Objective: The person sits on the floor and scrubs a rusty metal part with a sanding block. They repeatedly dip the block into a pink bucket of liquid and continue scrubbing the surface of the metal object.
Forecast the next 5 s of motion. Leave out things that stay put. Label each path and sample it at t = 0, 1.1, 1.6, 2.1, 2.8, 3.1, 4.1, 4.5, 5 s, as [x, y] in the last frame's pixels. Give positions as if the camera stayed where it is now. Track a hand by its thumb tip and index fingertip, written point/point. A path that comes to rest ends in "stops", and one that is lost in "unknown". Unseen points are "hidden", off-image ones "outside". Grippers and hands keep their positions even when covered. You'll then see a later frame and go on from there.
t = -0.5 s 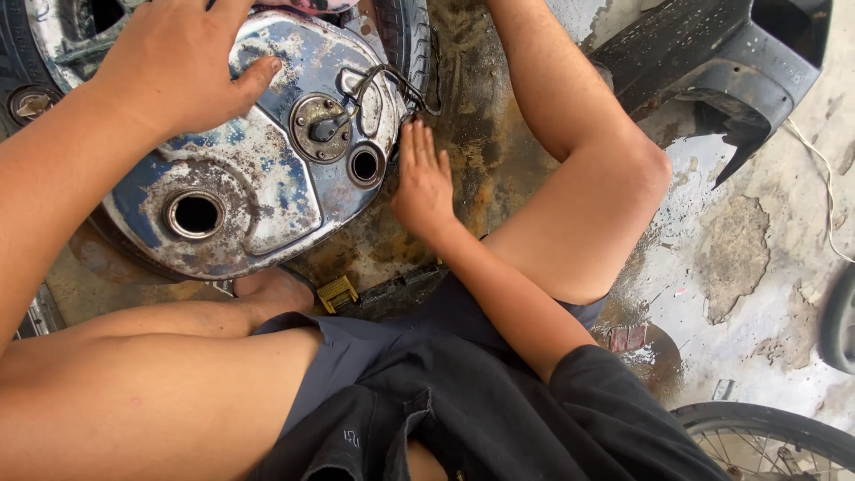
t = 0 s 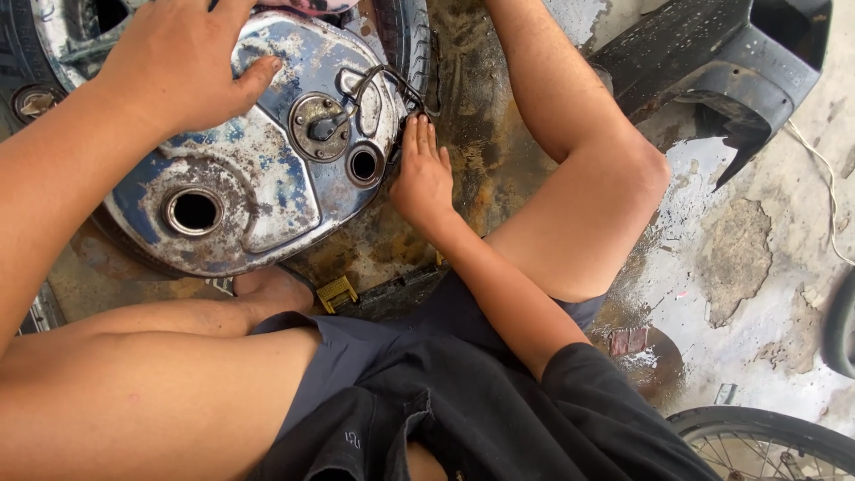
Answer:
rusty blue metal fuel tank: hidden [241, 140] [241, 140] [241, 140] [255, 144] [257, 150] [260, 170] [257, 177] [265, 180]
dark red sanding block: [403, 131] [464, 122] [466, 101] [444, 99] [405, 72] [388, 63] [408, 63] [411, 67] [421, 68]
right hand: [417, 186]/[409, 121] [469, 102]/[478, 114] [467, 90]/[466, 86] [443, 96]/[444, 90] [405, 77]/[403, 67] [391, 70]/[388, 63] [410, 68]/[408, 65] [416, 71]/[418, 72] [414, 63]/[422, 79]

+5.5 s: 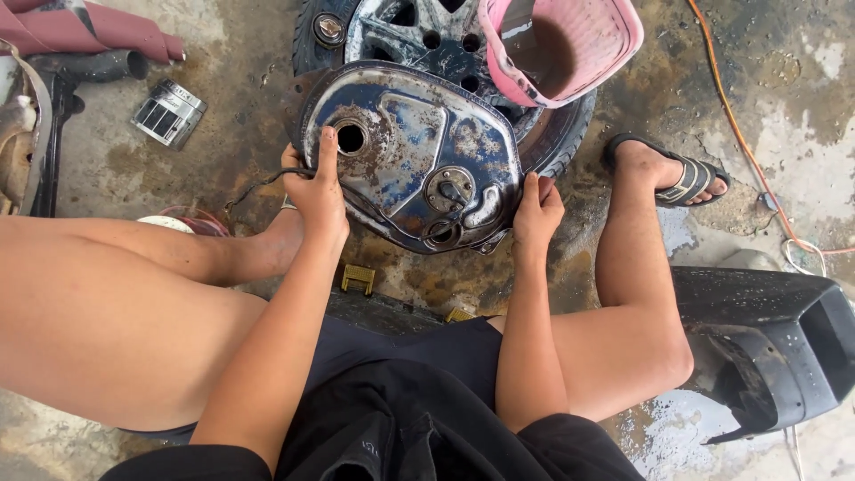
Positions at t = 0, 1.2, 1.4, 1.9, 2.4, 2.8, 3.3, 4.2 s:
rusty blue metal fuel tank: [409, 158] [367, 76] [370, 89] [371, 93] [376, 94] [384, 95] [386, 98] [378, 87]
dark red sanding block: [544, 186] [485, 162] [481, 168] [498, 177] [577, 184] [675, 76] [571, 30] [573, 15]
left hand: [326, 139]/[310, 141] outside/[276, 24] [287, 13]/[272, 48] [288, 22]/[255, 47] outside [369, 12]/outside [369, 11]/outside [368, 8]/outside
right hand: [532, 177]/[526, 196] [476, 163]/[484, 172] [478, 176]/[492, 184] [493, 179]/[518, 196] [576, 186]/[583, 197] [669, 87]/[671, 99] [557, 44]/[567, 35] [572, 27]/[571, 12]

